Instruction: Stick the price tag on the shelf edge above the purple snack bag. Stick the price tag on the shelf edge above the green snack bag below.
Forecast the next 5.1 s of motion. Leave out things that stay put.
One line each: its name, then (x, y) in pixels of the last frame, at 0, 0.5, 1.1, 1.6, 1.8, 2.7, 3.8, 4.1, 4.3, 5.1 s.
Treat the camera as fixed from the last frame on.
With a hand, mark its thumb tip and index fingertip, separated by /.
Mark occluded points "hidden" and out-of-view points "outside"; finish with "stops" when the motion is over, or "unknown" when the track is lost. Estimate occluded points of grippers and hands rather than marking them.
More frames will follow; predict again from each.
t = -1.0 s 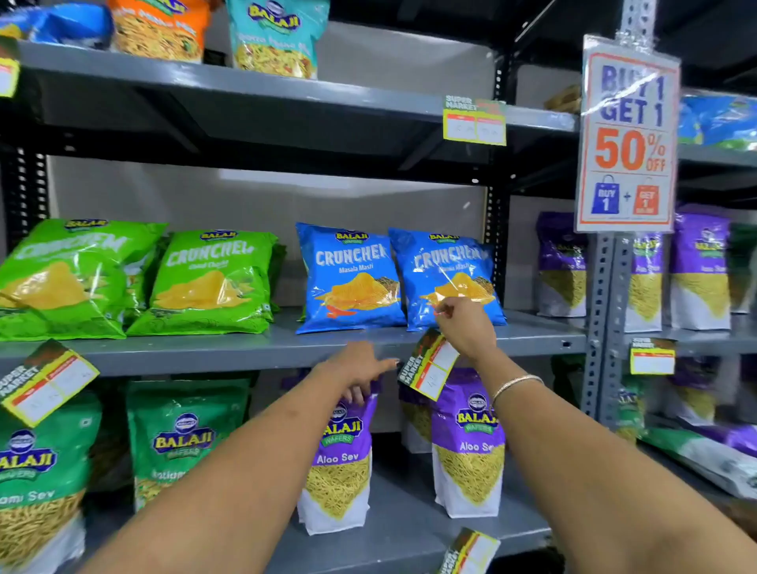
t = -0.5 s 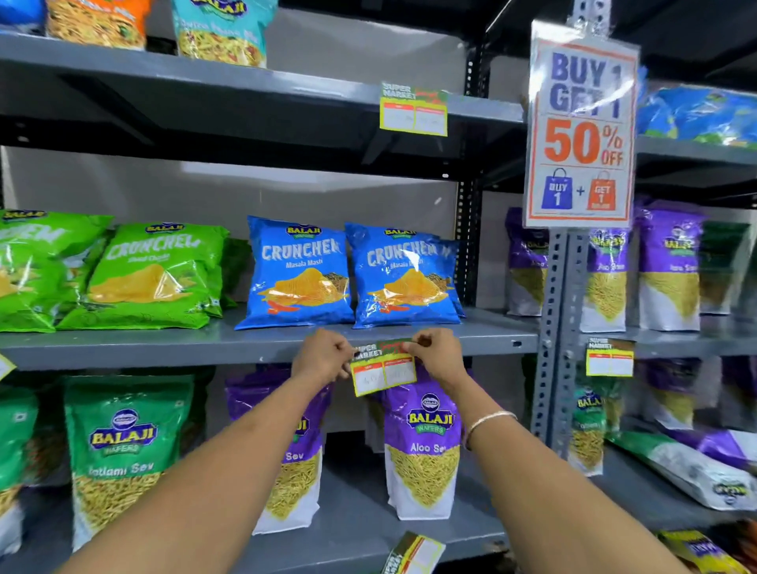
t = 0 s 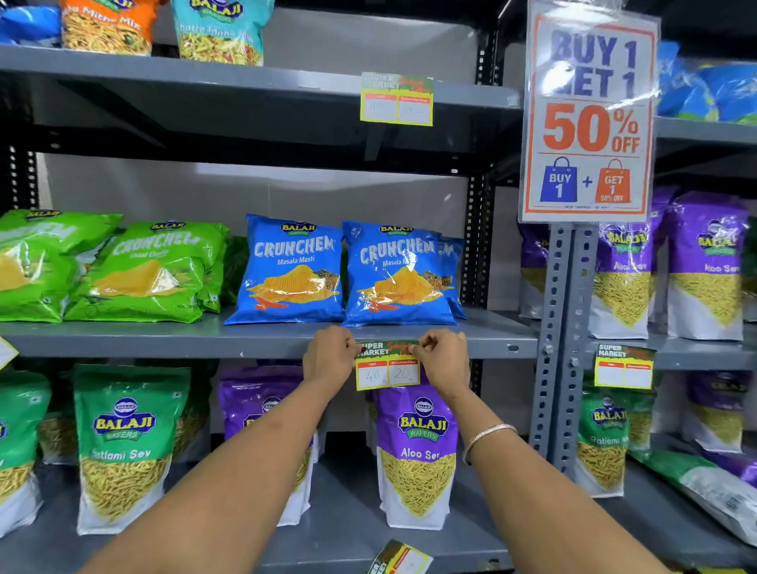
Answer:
yellow and green price tag: (400, 560) (400, 560) (400, 560) (400, 560) (400, 560) outside outside stops
left hand: (355, 344)/(355, 358) (357, 341)/(355, 355) (353, 340)/(355, 354) (381, 339)/(356, 344) (378, 341)/(355, 348) outside (364, 559)/(368, 568) (365, 558)/(367, 566) (370, 557)/(367, 564) (387, 558)/(370, 551)
right hand: (410, 347)/(415, 350) (403, 341)/(414, 349) (406, 336)/(412, 344) (391, 339)/(423, 327) (398, 342)/(429, 330) (405, 553)/(400, 566) (443, 558)/(439, 570) (444, 559)/(442, 569) (430, 560)/(434, 557) (418, 564)/(429, 534)

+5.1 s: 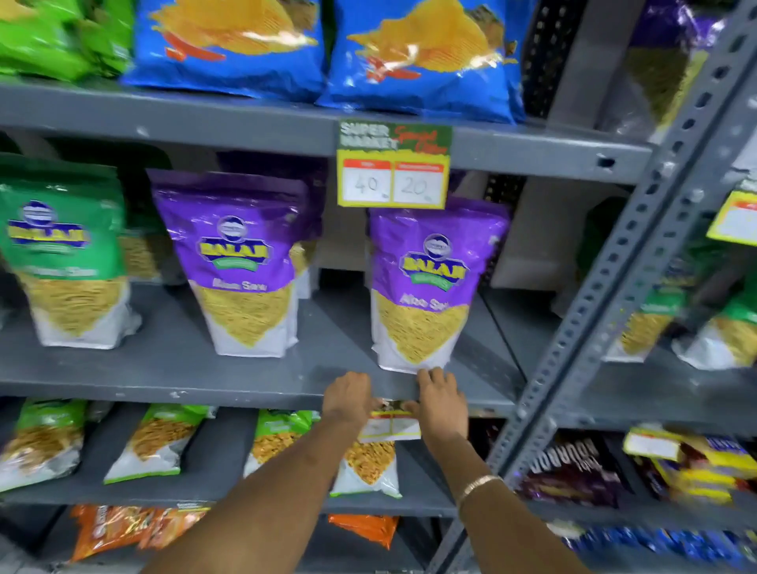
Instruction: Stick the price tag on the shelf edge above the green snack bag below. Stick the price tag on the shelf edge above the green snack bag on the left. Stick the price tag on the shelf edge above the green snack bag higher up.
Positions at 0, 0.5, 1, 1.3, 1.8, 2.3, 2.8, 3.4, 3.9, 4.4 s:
yellow and green price tag: (390, 421) hidden hidden hidden (226, 419) (226, 419) (226, 419) hidden hidden hidden
left hand: (377, 397)/(360, 388) (55, 402)/(61, 404) outside outside outside outside outside outside outside outside
right hand: (409, 405)/(425, 379) (197, 362)/(196, 368) outside outside outside outside outside outside outside outside

